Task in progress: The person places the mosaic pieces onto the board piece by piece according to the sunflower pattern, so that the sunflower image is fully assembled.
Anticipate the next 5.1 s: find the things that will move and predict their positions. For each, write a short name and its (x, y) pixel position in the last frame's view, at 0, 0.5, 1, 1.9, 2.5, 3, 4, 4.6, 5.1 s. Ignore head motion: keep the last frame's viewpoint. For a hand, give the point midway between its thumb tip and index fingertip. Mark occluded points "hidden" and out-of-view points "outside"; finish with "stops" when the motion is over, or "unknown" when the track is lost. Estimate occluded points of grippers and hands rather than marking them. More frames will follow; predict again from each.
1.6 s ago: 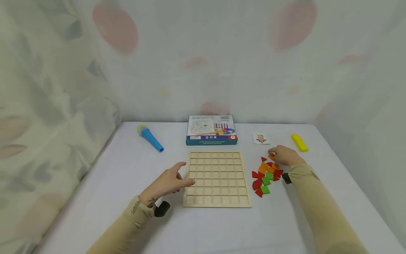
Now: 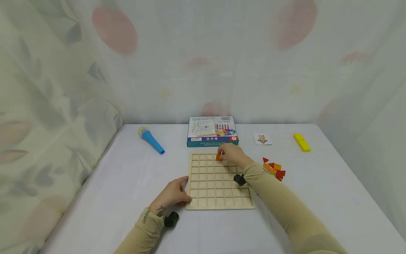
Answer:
red triangle tile: (265, 160) (265, 160) (265, 160) (265, 160) (252, 153) (211, 160) (209, 162) stops
right hand: (215, 157) (212, 162) (211, 162) (261, 161) (248, 155) (208, 160) (204, 164) (227, 145) (269, 163)

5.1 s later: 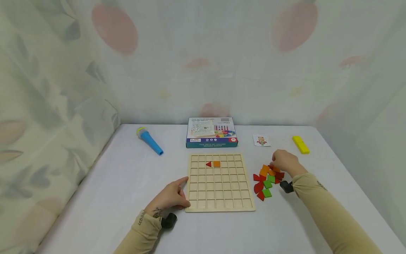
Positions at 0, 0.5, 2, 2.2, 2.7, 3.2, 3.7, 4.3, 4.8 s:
red triangle tile: (271, 167) (271, 166) (223, 163) stops
orange round tile: (272, 173) (272, 173) (272, 173) (272, 173) (272, 173) (272, 173) (273, 172) (260, 161) (222, 169)
right hand: (268, 165) (268, 169) (219, 164) (219, 164) (231, 154) (265, 168) (269, 175) (256, 163) (218, 167)

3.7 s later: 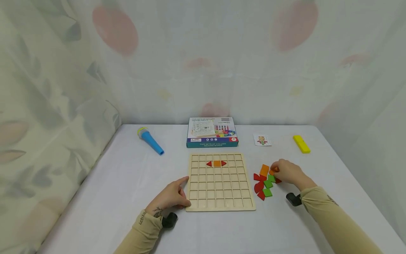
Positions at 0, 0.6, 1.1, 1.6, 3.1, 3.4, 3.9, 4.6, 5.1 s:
orange round tile: (273, 171) (260, 160) (222, 168) (217, 170) stops
orange square tile: (277, 168) (277, 168) (277, 168) (277, 168) (276, 167) (275, 168) (240, 154) (210, 169) (209, 171)
right hand: (269, 174) (256, 162) (218, 166) (214, 170) (273, 170) (271, 170) (235, 155) (205, 170) (204, 170)

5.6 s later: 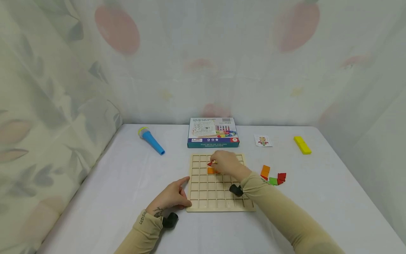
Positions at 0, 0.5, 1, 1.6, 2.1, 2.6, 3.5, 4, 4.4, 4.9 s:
orange square tile: (266, 169) (266, 169) (266, 169) (267, 169) (237, 163) (228, 170) stops
right hand: (208, 165) (251, 159) (262, 170) (264, 170) (233, 164) (222, 169) (221, 169) (238, 161) (260, 170) (263, 176)

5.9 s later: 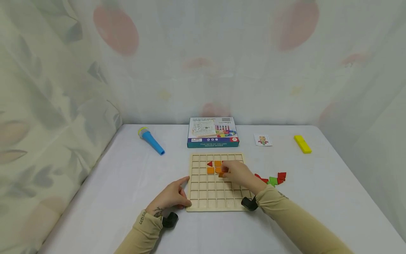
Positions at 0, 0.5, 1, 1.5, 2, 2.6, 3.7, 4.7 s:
red triangle tile: (284, 174) (284, 174) (284, 174) hidden hidden (284, 175) (237, 169) (227, 177)
right hand: (219, 176) (215, 178) (213, 177) (246, 169) (272, 177) (282, 178) (234, 170) (222, 176)

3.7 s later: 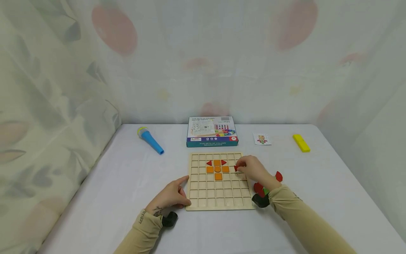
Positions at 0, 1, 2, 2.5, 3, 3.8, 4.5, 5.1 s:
red triangle tile: (237, 168) (226, 176) (226, 176) (226, 176) (226, 176) (226, 176) hidden hidden
red triangle tile: hidden hidden hidden (279, 177) (281, 177) (244, 168) (209, 175) (208, 175)
right hand: (233, 169) (222, 176) (265, 175) (274, 178) (275, 180) (241, 170) (205, 177) (205, 178)

